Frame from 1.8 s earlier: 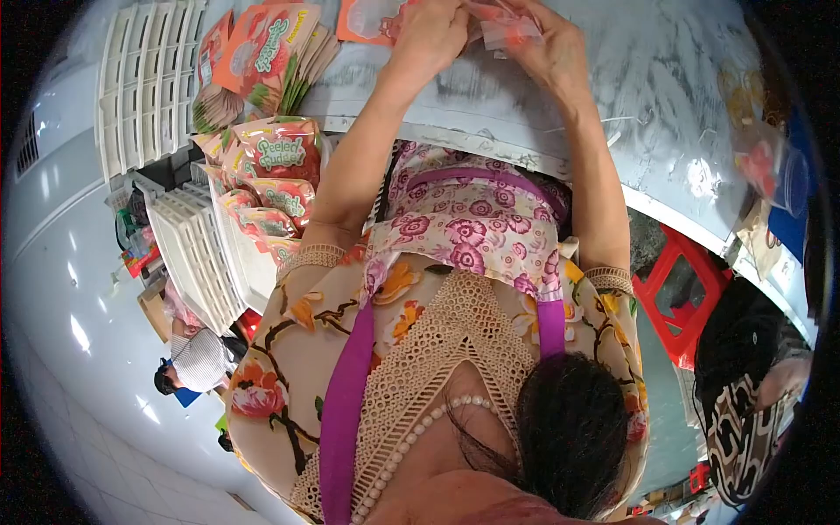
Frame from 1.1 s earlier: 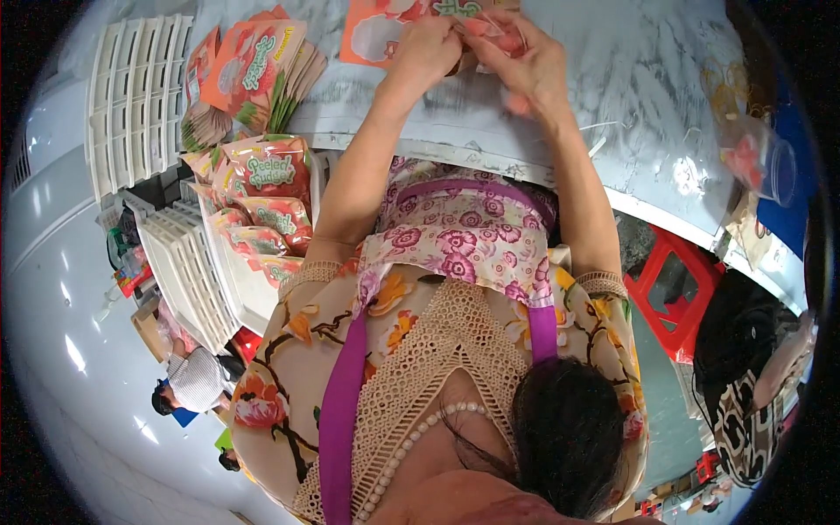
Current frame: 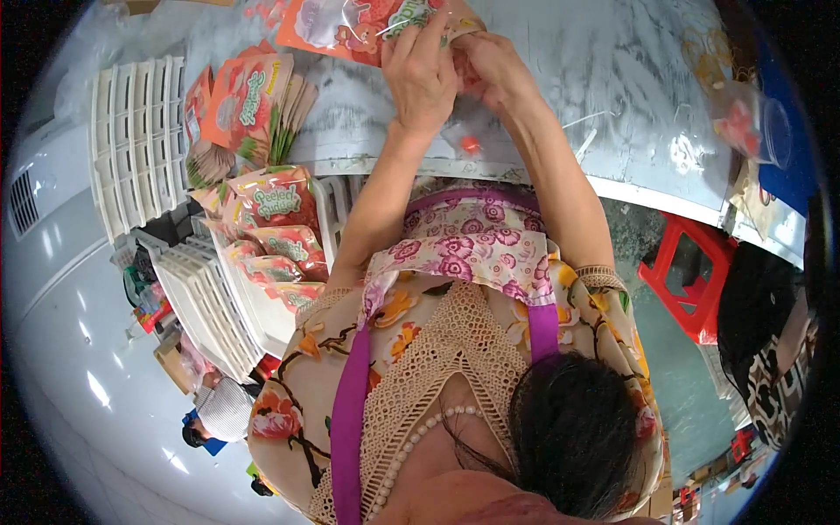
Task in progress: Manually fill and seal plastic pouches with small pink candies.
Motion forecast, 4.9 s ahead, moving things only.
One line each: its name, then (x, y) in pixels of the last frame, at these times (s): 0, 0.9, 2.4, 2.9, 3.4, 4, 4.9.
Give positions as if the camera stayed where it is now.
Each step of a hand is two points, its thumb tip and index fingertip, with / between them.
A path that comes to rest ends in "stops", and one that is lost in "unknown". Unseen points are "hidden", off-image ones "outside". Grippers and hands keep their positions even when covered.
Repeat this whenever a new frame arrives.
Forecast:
pink Peeled Fudge pouch: (381, 21) (389, 19) (414, 19) (415, 6) (338, 54) (388, 37) (437, 67)
handful of wrapped pink candies: (467, 71) (461, 52) (418, 14) (424, 5) hidden hidden hidden
pair of wrapped pink candies: hidden (464, 134) (464, 134) (464, 134) (461, 131) (365, 34) hidden
left hand: (442, 50)/(444, 16) (434, 38)/(449, 6) outside (380, 1)/outside (307, 4)/(313, 22) (358, 19)/(371, 9) (374, 23)/(385, 12)
right hand: (456, 35)/(446, 47) (471, 27)/(465, 12) outside outside (458, 135)/(441, 118) (370, 9)/outside (480, 42)/(478, 35)

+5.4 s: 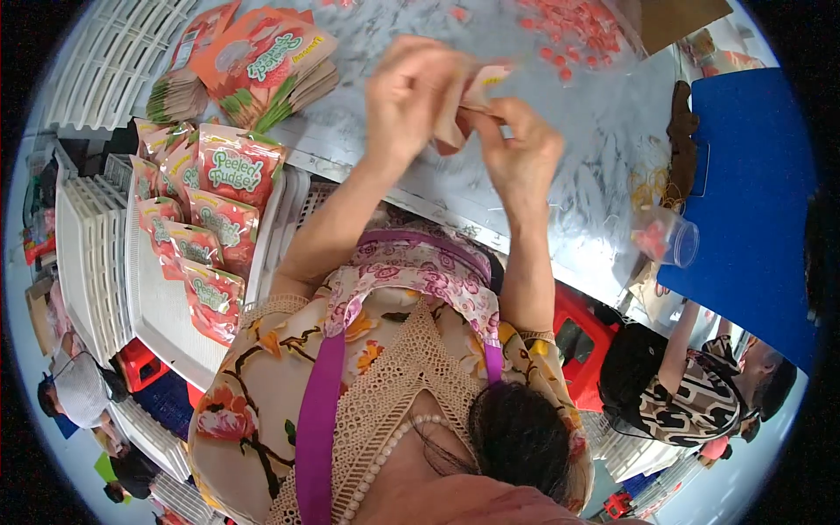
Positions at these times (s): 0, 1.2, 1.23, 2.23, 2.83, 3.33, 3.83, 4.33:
pink Peeled Fudge pouch: (462, 102) (446, 130) (444, 128) (378, 153) (127, 301) (166, 260) stops
batch of wrapped pink candies: hidden hidden hidden hidden (563, 47) (523, 82) (513, 105) (500, 112)
left hand: (444, 61)/(447, 59) (447, 97)/(451, 81) (446, 98)/(450, 82) (354, 124)/(356, 111) (104, 297)/(108, 294) (135, 210)/(129, 202) (427, 107)/(441, 87) (472, 116)/(481, 90)
right hand: (495, 109)/(499, 111) (481, 104)/(491, 93) (478, 104)/(489, 92) (423, 127)/(431, 107) (562, 27)/(564, 19) (545, 73)/(539, 64) (552, 93)/(546, 78) (517, 98)/(505, 83)

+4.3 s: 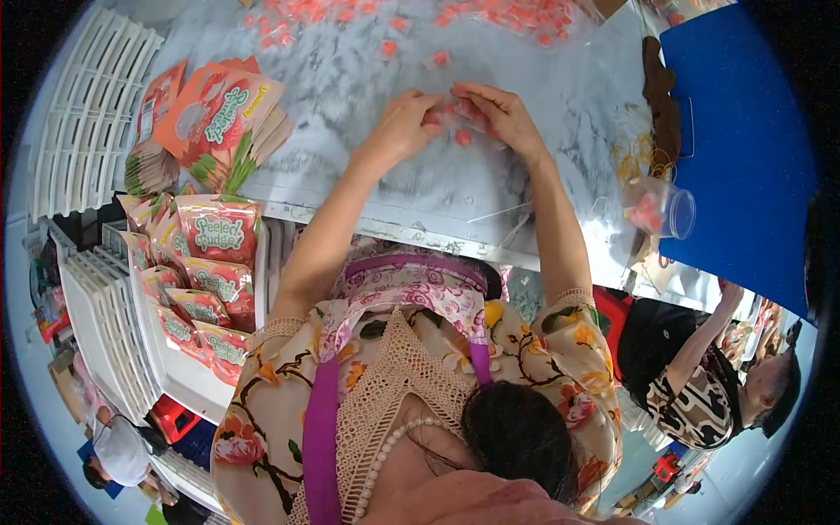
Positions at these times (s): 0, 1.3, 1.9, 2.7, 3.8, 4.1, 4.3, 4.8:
batch of wrapped pink candies: (457, 121) (495, 160) (476, 155) stops
left hand: (434, 126)/(438, 96) (461, 150)/(484, 118) (408, 37)/(409, 26) (419, 66)/(427, 52) (355, 30)/(362, 22) (332, 41)/(336, 25) (338, 67)/(332, 46) (359, 79)/(364, 44)
right hand: (477, 96)/(461, 83) (509, 126)/(498, 113) (462, 20)/(448, 4) (467, 77)/(443, 58) (541, 123)/(535, 111) (535, 112)/(526, 98) (511, 84)/(499, 69) (463, 46)/(447, 31)

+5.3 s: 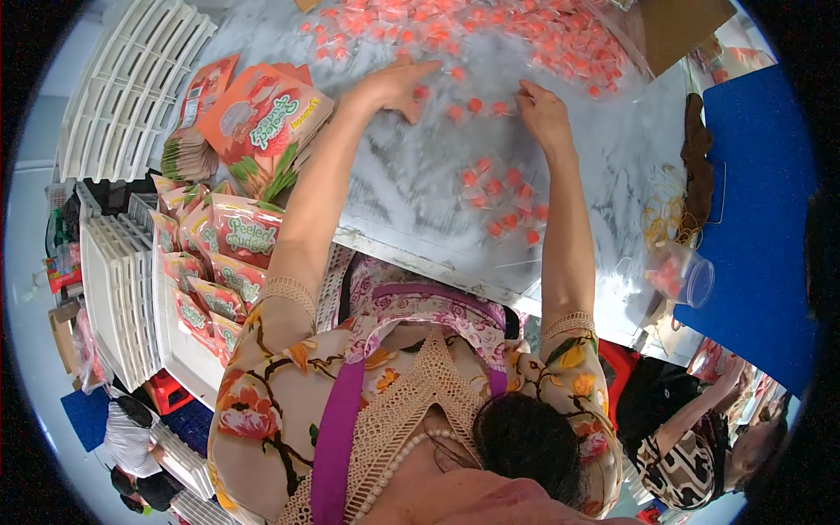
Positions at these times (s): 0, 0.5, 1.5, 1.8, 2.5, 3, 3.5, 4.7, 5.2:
pink Peeled Fudge pouch: (269, 119) (269, 119) (291, 109) (298, 112) (346, 91) (368, 123) (323, 98) (436, 138) (441, 138)
batch of wrapped pink candies: (503, 199) (492, 186) (500, 198) (500, 198) (500, 198) (500, 198) (493, 193) (505, 128) (513, 147)
left hand: (409, 119)/(440, 63) (442, 184)/(475, 134) (287, 153)/(281, 151) (291, 160)/(283, 162) (308, 143)/(320, 118) (322, 113)/(346, 101) (317, 104)/(340, 82) (452, 123)/(463, 111) (454, 126)/(465, 109)
right hand: (521, 97)/(518, 82) (505, 147)/(494, 131) (334, 169)/(314, 152) (323, 161)/(302, 149) (358, 181)/(337, 163) (392, 214)/(385, 199) (434, 179)/(452, 148) (517, 123)/(527, 111) (509, 138)/(537, 115)

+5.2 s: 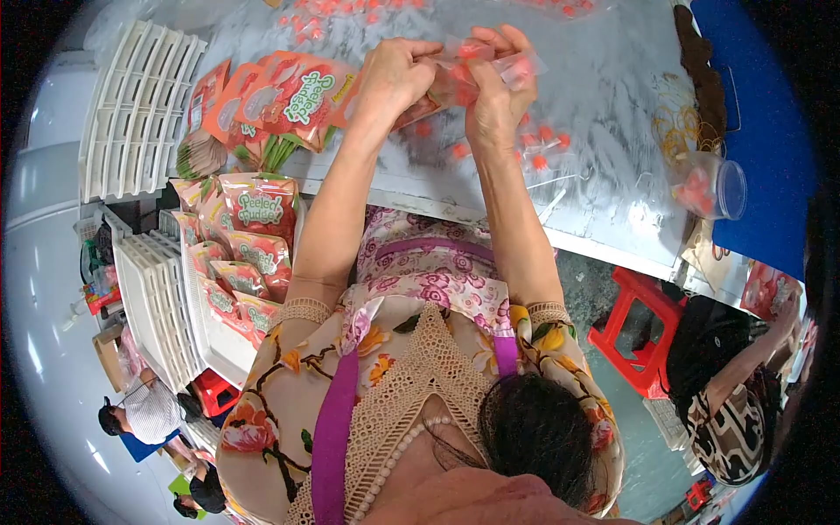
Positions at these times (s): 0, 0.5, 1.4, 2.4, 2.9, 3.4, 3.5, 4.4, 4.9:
pink Peeled Fudge pouch: (430, 89) (426, 91) (377, 71) (499, 88) (494, 68) (412, 49) (422, 59) (366, 61) (371, 82)
batch of wrapped pink candies: (486, 68) (462, 50) hidden hidden hidden hidden hidden hidden hidden
handful of wrapped pink candies: (542, 143) (542, 143) (518, 133) (536, 51) (512, 66) hidden hidden hidden hidden
left hand: (422, 63)/(435, 49) (431, 61)/(442, 42) (350, 52)/(361, 26) (484, 55)/(502, 39) (475, 44)/(492, 29) (419, 4)/outside (421, 12)/outside (413, 40)/(422, 12) (393, 31)/(401, 18)
right hand: (473, 57)/(497, 31) (453, 38)/(502, 10) (483, 161)/(500, 126) (586, 6)/(572, 6) (562, 25)/(557, 9) (537, 118)/(568, 98) (483, 143)/(517, 113) (486, 48)/(509, 24) (475, 87)/(479, 85)

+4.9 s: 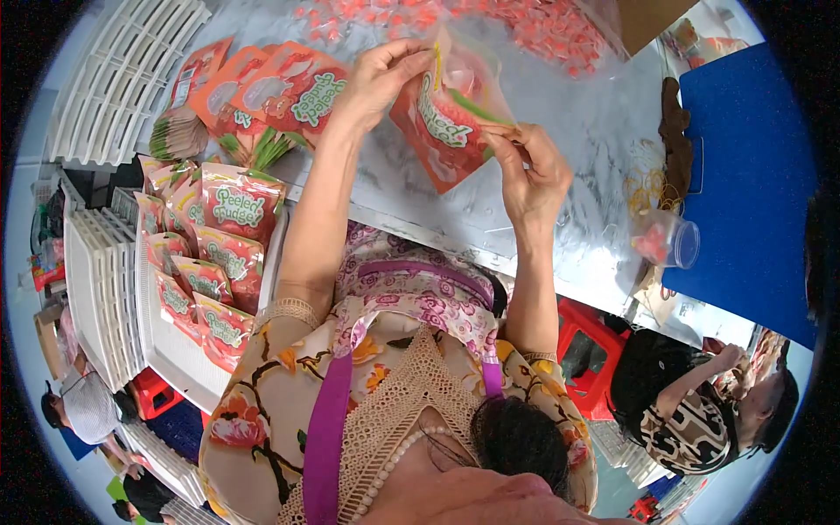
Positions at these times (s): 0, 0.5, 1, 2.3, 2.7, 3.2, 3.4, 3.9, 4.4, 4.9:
pink Peeled Fudge pouch: (449, 115) (439, 100) (424, 107) (399, 168) (286, 208) (122, 300) (135, 322) (146, 272) stops
cluster of wrapped pink candies: hidden hidden hidden hidden hidden (567, 42) (559, 41) (510, 69) (493, 127) (487, 132)
left hand: (428, 58)/(437, 47) (382, 62)/(385, 66) (383, 75)/(383, 60) (422, 133)/(423, 118) (307, 163)/(307, 149) (102, 317)/(100, 308) (123, 313)/(123, 305) (253, 141)/(255, 124) (447, 159)/(455, 141) (464, 172)/(474, 128)
right hand: (497, 133)/(501, 131) (511, 107)/(514, 106) (505, 103)/(511, 106) (445, 132)/(475, 117) (379, 158)/(389, 138) (484, 68)/(482, 49) (563, 33)/(568, 22) (531, 68)/(535, 56) (560, 139)/(551, 124) (511, 159)/(501, 126)

